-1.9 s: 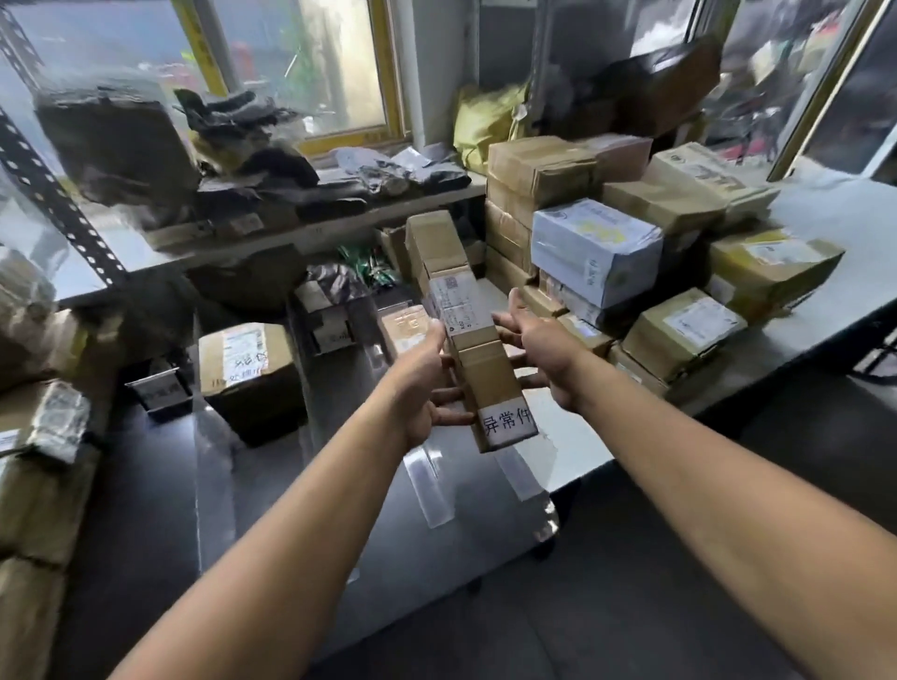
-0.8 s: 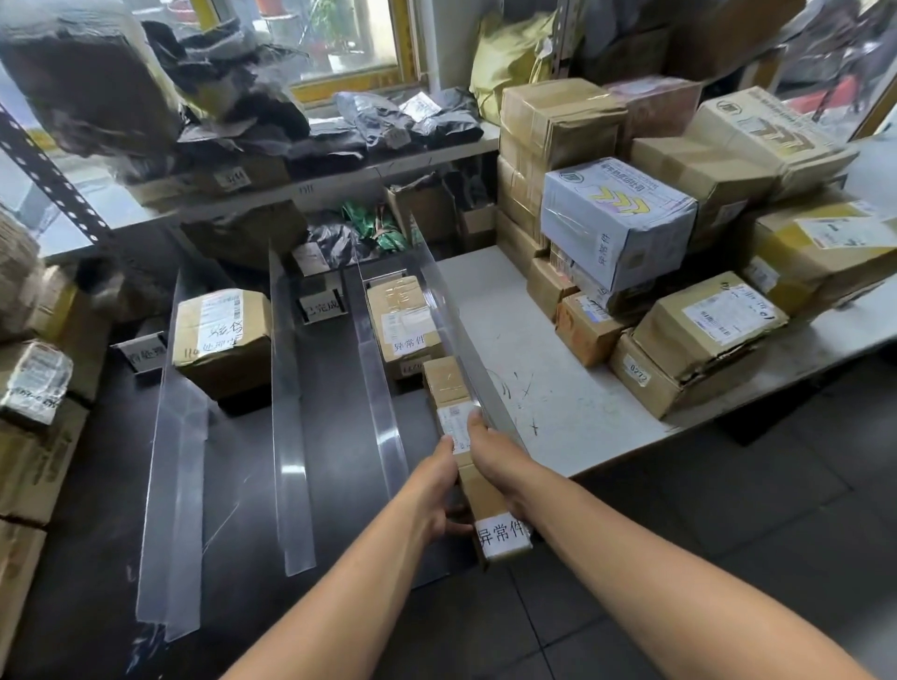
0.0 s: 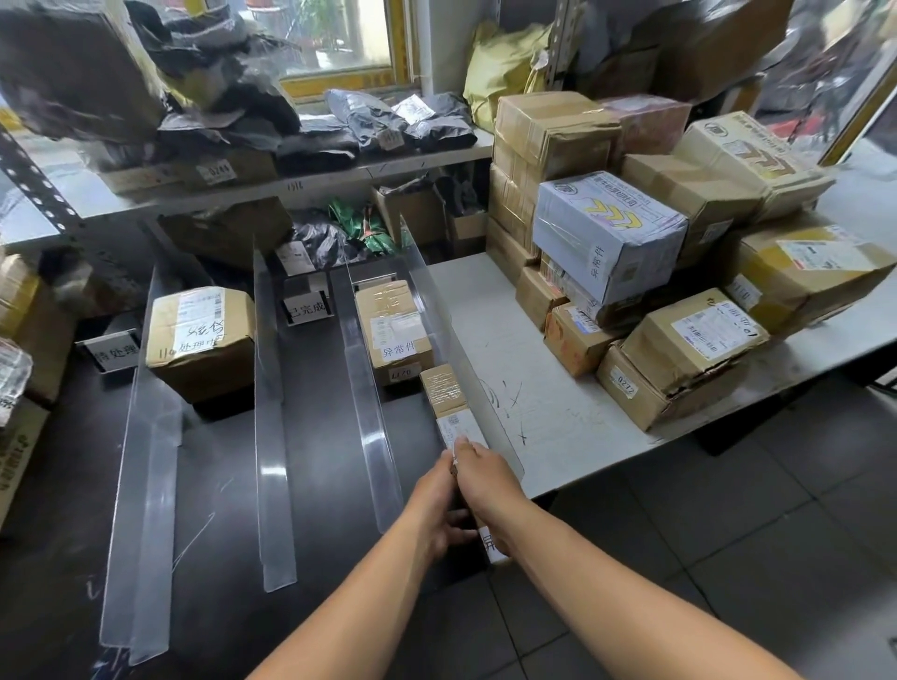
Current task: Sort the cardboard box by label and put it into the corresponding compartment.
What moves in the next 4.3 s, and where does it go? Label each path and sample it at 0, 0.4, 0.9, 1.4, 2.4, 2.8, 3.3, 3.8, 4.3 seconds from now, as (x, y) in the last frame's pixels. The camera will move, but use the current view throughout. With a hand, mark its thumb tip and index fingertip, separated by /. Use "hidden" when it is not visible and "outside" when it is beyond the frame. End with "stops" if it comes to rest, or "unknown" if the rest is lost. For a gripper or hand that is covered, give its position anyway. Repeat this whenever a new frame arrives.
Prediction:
long narrow cardboard box labeled 异常件: (464, 449) (435, 393) stops
left hand: (458, 445)/(480, 458) (461, 462)/(473, 469) (177, 389)/(170, 377) outside outside outside outside outside outside
right hand: (459, 427)/(448, 449) (470, 374)/(469, 401) (267, 322)/(271, 326) outside outside outside outside outside outside

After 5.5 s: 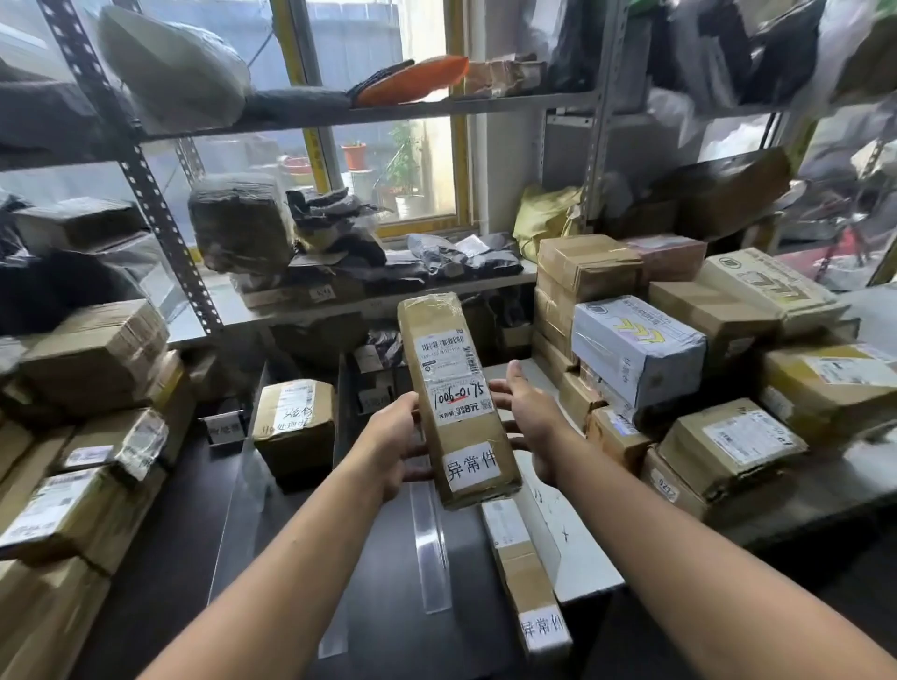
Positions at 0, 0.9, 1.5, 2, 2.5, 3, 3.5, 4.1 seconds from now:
long taped cardboard box with handwriting, labeled 异常件: (457, 398) (482, 526) (478, 542) (473, 562) (472, 571) (472, 571) (482, 570) (481, 574)
left hand: (421, 394)/(449, 407) (477, 518)/(486, 525) (475, 541)/(483, 534) (495, 581)/(487, 566) (485, 602)/(468, 570) (481, 621)/(479, 576) (486, 633)/(479, 571) (458, 564)/(432, 527)
right hand: (513, 362)/(480, 390) (518, 488)/(500, 508) (499, 510)/(488, 525) (496, 536)/(480, 555) (487, 553)/(483, 563) (483, 551)/(486, 554) (488, 550)/(476, 564) (487, 550)/(476, 564)

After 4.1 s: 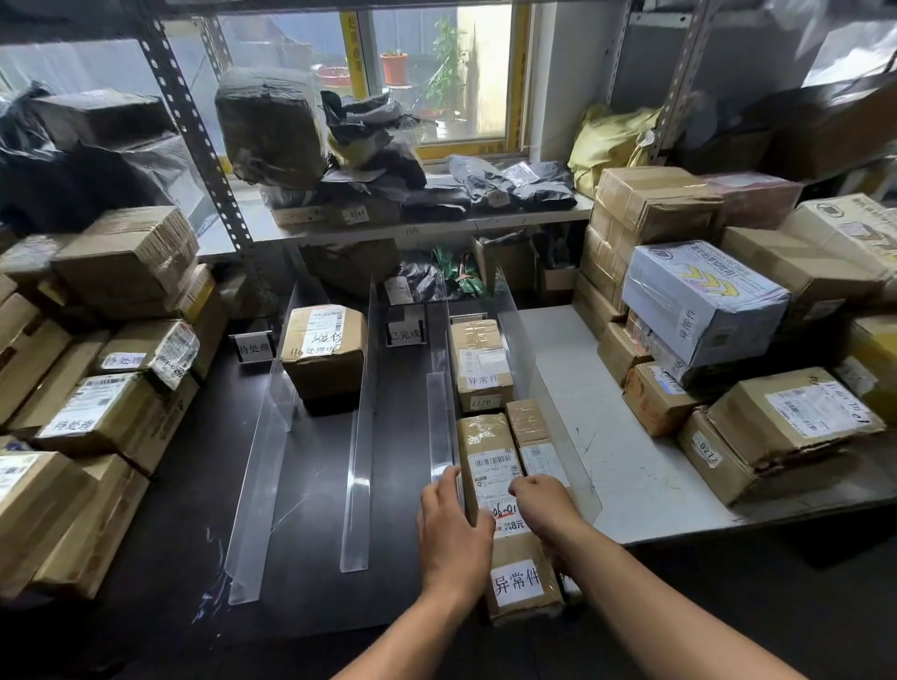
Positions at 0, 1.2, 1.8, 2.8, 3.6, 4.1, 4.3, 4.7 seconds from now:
long taped cardboard box with handwriting, labeled 异常件: (505, 512) (510, 487) stops
small cardboard box labeled 处理中: (34, 512) (34, 512) (34, 512) (54, 496) (62, 473) (125, 416) (189, 393) (302, 381)
left hand: (486, 502)/(461, 463) (463, 470)/(459, 465) (206, 427)/(214, 426) outside outside outside/(42, 400) (73, 372)/(107, 381) (249, 340)/(271, 354)
right hand: (516, 491)/(503, 504) (496, 420)/(492, 432) (316, 379)/(319, 386) outside (41, 427)/(7, 465) (126, 379)/(108, 406) (209, 356)/(181, 384) (334, 337)/(311, 368)

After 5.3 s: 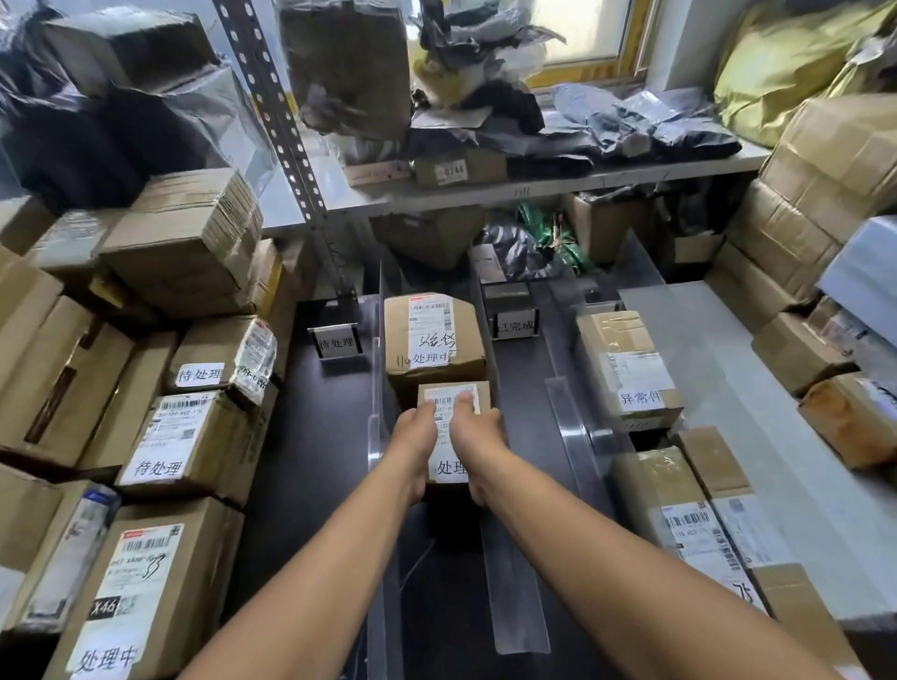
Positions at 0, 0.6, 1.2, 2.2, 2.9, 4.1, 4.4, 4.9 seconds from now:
cardboard box labeled 已完成: (21, 308) (21, 308) (21, 308) (21, 308) (83, 318) (20, 210) (81, 231) (87, 265)
left hand: (438, 404)/(457, 409) (449, 406)/(460, 406) (337, 352)/(340, 346) outside outside outside outside outside
right hand: (463, 384)/(474, 410) (446, 403)/(438, 411) (431, 319)/(433, 317) outside outside outside outside outside

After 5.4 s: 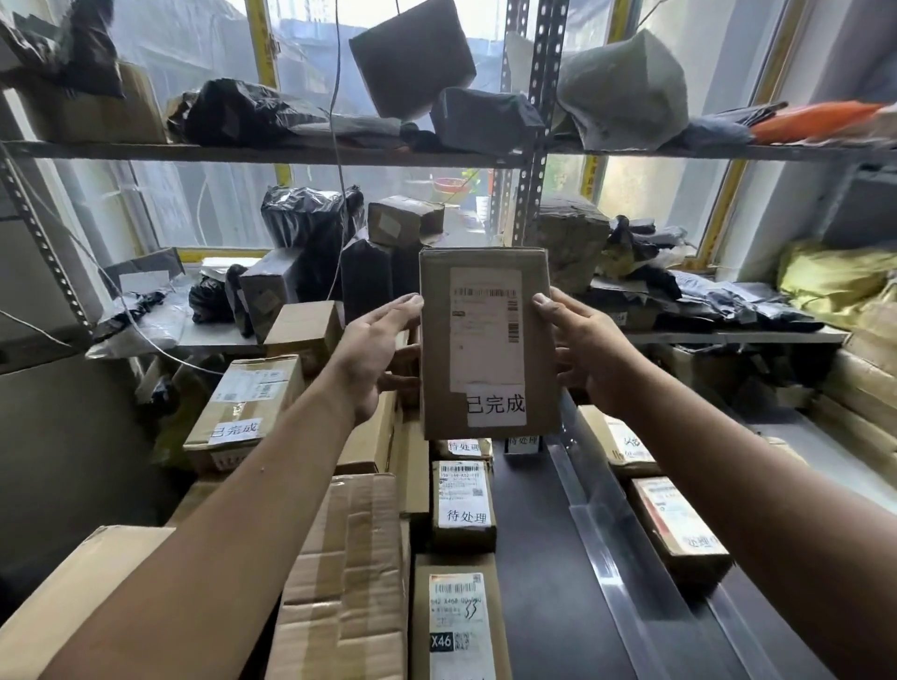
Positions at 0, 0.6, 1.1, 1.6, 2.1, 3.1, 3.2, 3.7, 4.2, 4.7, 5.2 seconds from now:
cardboard box labeled 已完成: (489, 344) (561, 355) (705, 336) (801, 381) (745, 423) (736, 442) (735, 446) (730, 459) stops
left hand: (422, 292)/(429, 296) (509, 304)/(504, 313) (632, 301)/(647, 311) (751, 354)/(764, 367) (701, 408)/(717, 412) (703, 428)/(710, 418) (703, 436)/(710, 424) (709, 451)/(696, 442) (672, 406)/(658, 401) (586, 399)/(569, 393) (412, 411)/(404, 409)
right hand: (535, 295)/(522, 284) (613, 310)/(599, 302) (781, 303)/(758, 322) (868, 350)/(833, 348) (795, 392)/(775, 385) (766, 412)/(750, 417) (759, 419)/(750, 421) (748, 436)/(728, 437) (754, 405)/(735, 400) (685, 388)/(667, 387) (524, 417)/(512, 418)

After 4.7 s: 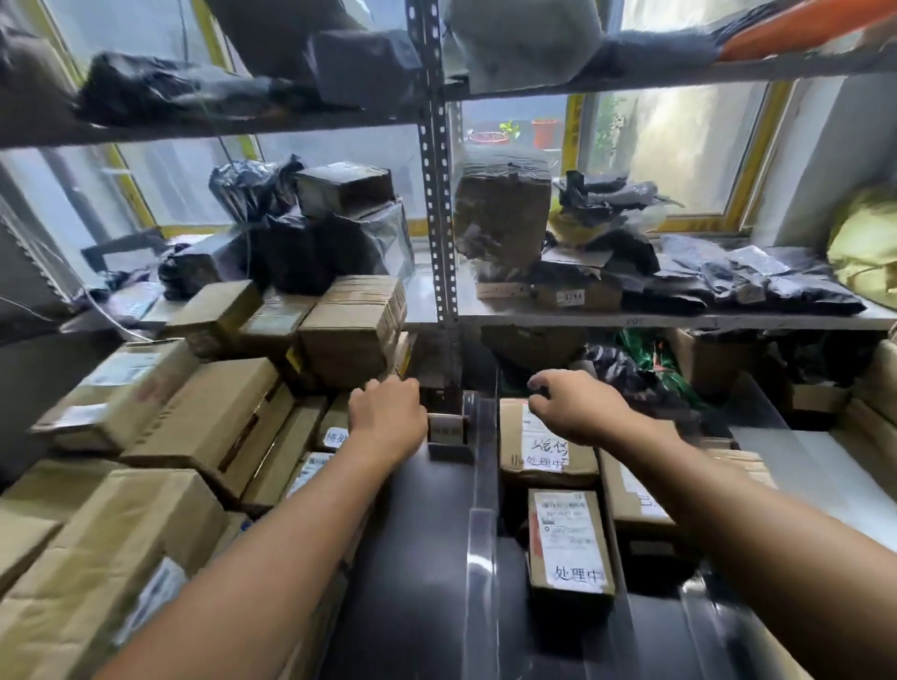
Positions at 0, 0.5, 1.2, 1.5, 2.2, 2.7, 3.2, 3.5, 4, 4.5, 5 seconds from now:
large creased cardboard box labeled 异常件: (98, 582) (98, 582) (98, 582) (92, 595) (132, 580) (116, 491) (121, 461) (134, 447) (146, 446) (211, 448) (435, 470)
left hand: (415, 400)/(409, 391) (198, 409)/(211, 404) (99, 478)/(112, 454) (104, 491)/(109, 500) (157, 517)/(150, 485) (66, 432)/(85, 406) (51, 410)/(116, 391) (68, 394)/(104, 370) (71, 400)/(122, 411) (131, 401)/(181, 411) (366, 398)/(407, 425)
right hand: (534, 393)/(528, 388) (306, 422)/(312, 419) (164, 533)/(145, 535) (163, 525)/(163, 524) (176, 532)/(171, 578) (185, 459)/(173, 445) (172, 418)/(191, 419) (193, 402)/(195, 426) (213, 394)/(178, 407) (272, 391)/(249, 399) (518, 427)/(472, 428)

